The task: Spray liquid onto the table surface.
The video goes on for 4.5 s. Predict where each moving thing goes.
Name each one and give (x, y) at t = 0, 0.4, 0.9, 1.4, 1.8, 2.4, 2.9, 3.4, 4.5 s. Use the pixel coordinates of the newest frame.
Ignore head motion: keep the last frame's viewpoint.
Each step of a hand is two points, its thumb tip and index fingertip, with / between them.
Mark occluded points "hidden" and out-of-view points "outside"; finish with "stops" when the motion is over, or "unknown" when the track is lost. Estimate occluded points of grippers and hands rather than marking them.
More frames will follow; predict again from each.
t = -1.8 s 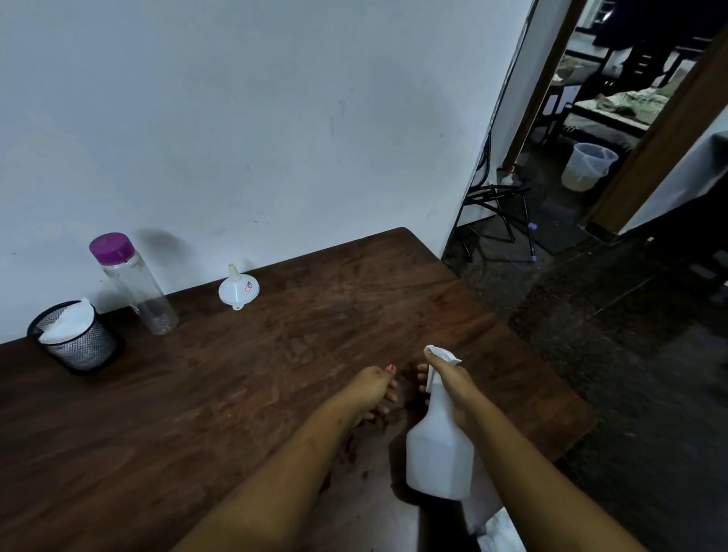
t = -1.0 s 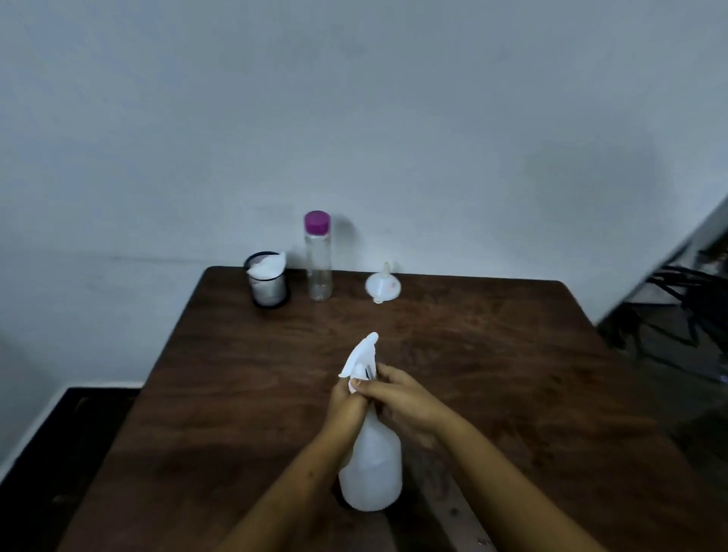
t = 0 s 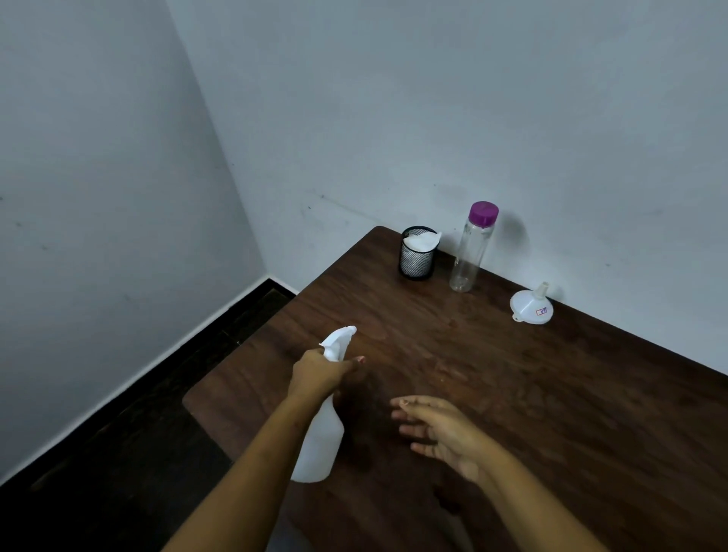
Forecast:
white plastic spray bottle: (324, 422) (314, 426) (286, 398) (278, 389) (277, 370) (290, 352) (312, 335) (370, 367) (393, 409)
left hand: (361, 355)/(331, 355) (344, 356)/(321, 358) (327, 344)/(312, 342) (326, 337)/(324, 338) (322, 307)/(327, 314) (332, 292)/(337, 296) (342, 309)/(339, 292) (339, 334)/(348, 310) (339, 330)/(349, 327)
right hand: (400, 402)/(389, 403) (362, 394)/(352, 394) (327, 368)/(320, 368) (343, 323)/(334, 320) (330, 295)/(325, 280) (332, 257)/(330, 274) (294, 280)/(314, 272) (370, 295)/(363, 309) (368, 322)/(370, 349)

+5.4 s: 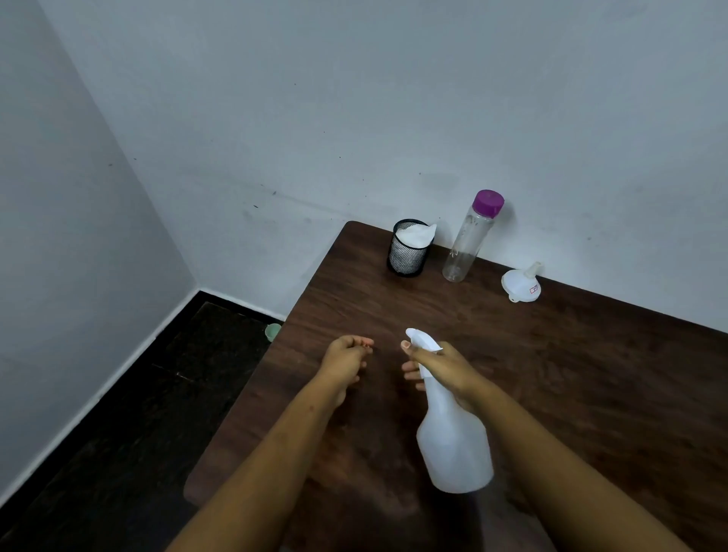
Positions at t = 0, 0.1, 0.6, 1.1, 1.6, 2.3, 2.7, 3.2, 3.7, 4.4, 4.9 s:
white plastic spray bottle: (448, 426) (448, 428) (452, 434) (450, 429) (448, 432) (430, 445) (431, 433) (432, 393) (435, 381) (435, 399) (444, 406)
left hand: (365, 347)/(375, 341) (366, 345)/(376, 340) (372, 343)/(384, 338) (374, 341)/(386, 336) (371, 348)/(383, 342) (397, 339)/(409, 336) (399, 317)/(391, 349) (408, 302)/(420, 300) (417, 291)/(426, 278) (411, 301)/(414, 313) (402, 325)/(412, 288)
right hand: (402, 342)/(404, 348) (405, 340)/(411, 343) (403, 344)/(397, 355) (403, 342)/(403, 353) (408, 344)/(416, 344) (392, 364)/(388, 366) (386, 362)/(384, 375) (397, 323)/(390, 323) (406, 303)/(402, 315) (398, 327)/(395, 328) (405, 327)/(405, 323)

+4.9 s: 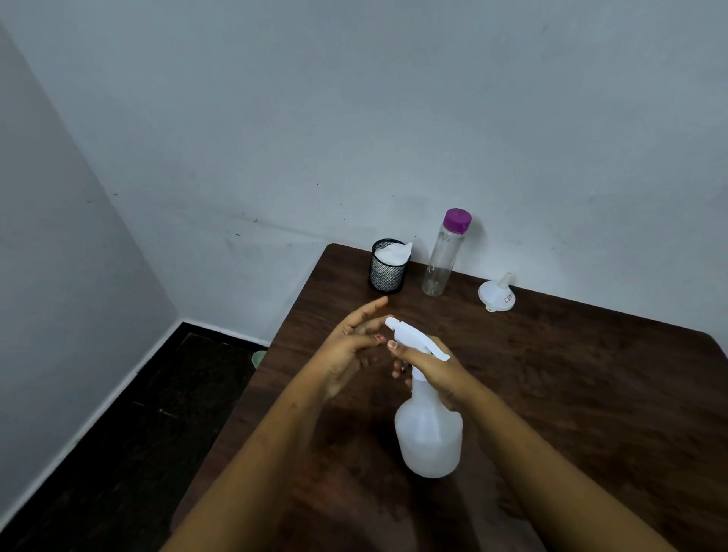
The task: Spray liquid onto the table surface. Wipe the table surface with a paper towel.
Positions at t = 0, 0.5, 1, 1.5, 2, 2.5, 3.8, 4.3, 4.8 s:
white plastic spray bottle: (428, 414) (449, 436) (443, 429) (439, 428) (434, 430) (432, 423) (499, 358) (591, 310) (581, 302)
left hand: (383, 339)/(391, 302) (336, 366)/(343, 356) (339, 369)/(349, 364) (342, 368)/(351, 365) (340, 366)/(349, 363) (338, 364)/(348, 359) (471, 335)/(484, 333) (564, 316)/(575, 312) (552, 300)/(560, 296)
right hand: (386, 341)/(386, 337) (392, 354)/(398, 375) (389, 352)/(399, 362) (387, 350)/(393, 358) (379, 352)/(382, 363) (379, 348)/(383, 361) (507, 330)/(509, 327) (596, 286)/(600, 282) (587, 280)/(594, 271)

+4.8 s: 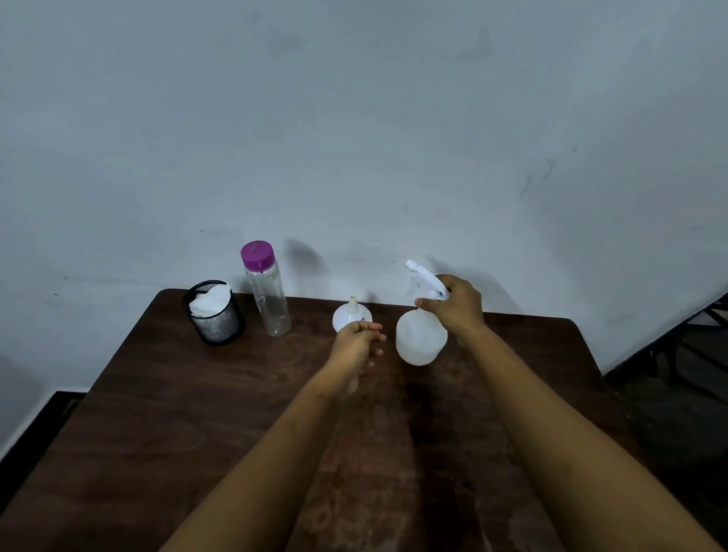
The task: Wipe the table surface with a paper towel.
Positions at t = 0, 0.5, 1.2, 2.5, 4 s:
white paper towel: (210, 300) (210, 300) (194, 296) (115, 314) (129, 414)
left hand: (375, 334)/(383, 328) (228, 340)/(230, 332) (139, 363)/(143, 355) (80, 354)/(76, 343) (60, 465)/(79, 434)
right hand: (415, 302)/(426, 287) (260, 314)/(254, 309) (198, 298)/(208, 276) (153, 287)/(149, 275) (61, 454)/(97, 409)

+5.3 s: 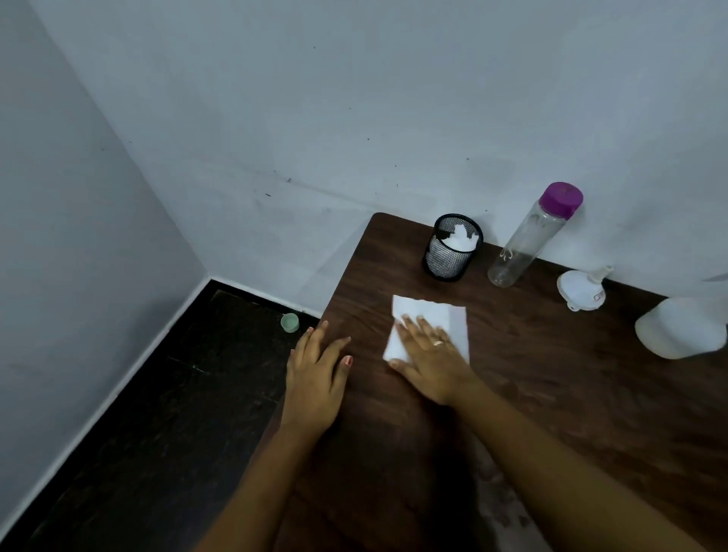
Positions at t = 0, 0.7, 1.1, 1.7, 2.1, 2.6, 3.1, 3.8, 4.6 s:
white paper towel: (428, 331) (413, 330) (407, 380) (430, 379) (399, 329) (464, 358) (487, 399) (596, 444) outside
left hand: (348, 355)/(349, 336) (360, 342)/(360, 318) (359, 335)/(355, 305) (386, 339)/(383, 312) (380, 334)/(376, 312) (410, 340)/(411, 325) (477, 361)/(473, 342) (583, 396)/(569, 374) outside
right hand: (389, 361)/(396, 318) (384, 353)/(385, 315) (387, 413)/(378, 371) (415, 410)/(406, 369) (370, 353)/(370, 320) (442, 371)/(431, 340) (466, 412)/(451, 384) (607, 467)/(574, 435) outside

